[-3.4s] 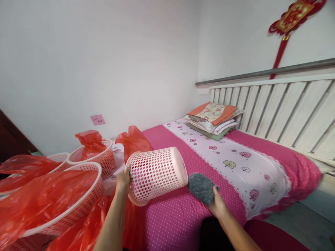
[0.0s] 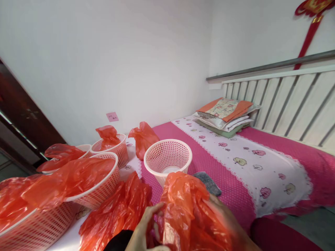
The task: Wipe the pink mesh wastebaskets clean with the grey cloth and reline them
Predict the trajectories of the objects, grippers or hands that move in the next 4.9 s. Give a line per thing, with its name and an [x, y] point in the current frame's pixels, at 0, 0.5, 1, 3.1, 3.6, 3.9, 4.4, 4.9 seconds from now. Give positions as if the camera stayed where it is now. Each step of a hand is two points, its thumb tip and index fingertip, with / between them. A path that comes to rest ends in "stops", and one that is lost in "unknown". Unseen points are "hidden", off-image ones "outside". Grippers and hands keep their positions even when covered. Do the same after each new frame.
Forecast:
pink mesh wastebasket: [168, 160] [168, 160] [168, 160] [168, 160] [168, 160] [168, 164] [167, 169] [166, 177]
red plastic bag: [189, 213] [188, 195] [186, 173] [169, 163] [171, 163] [170, 169] [171, 178] [169, 184]

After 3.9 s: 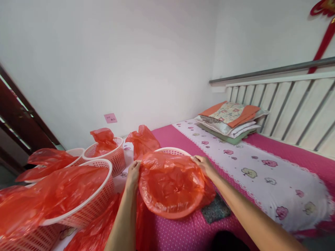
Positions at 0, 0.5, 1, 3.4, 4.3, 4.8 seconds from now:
pink mesh wastebasket: [171, 183] [172, 194] [170, 207] [175, 208] [166, 190] [169, 186]
red plastic bag: [173, 184] [174, 197] [171, 206] [174, 202] [167, 185] [170, 184]
left hand: [144, 162]/[142, 165] [150, 165]/[147, 170] [145, 160]/[141, 167] unknown
right hand: [189, 157]/[196, 164] [191, 158]/[200, 166] [183, 158]/[190, 166] [202, 181]/[203, 185] [198, 195]/[192, 201] [199, 197]/[201, 196]

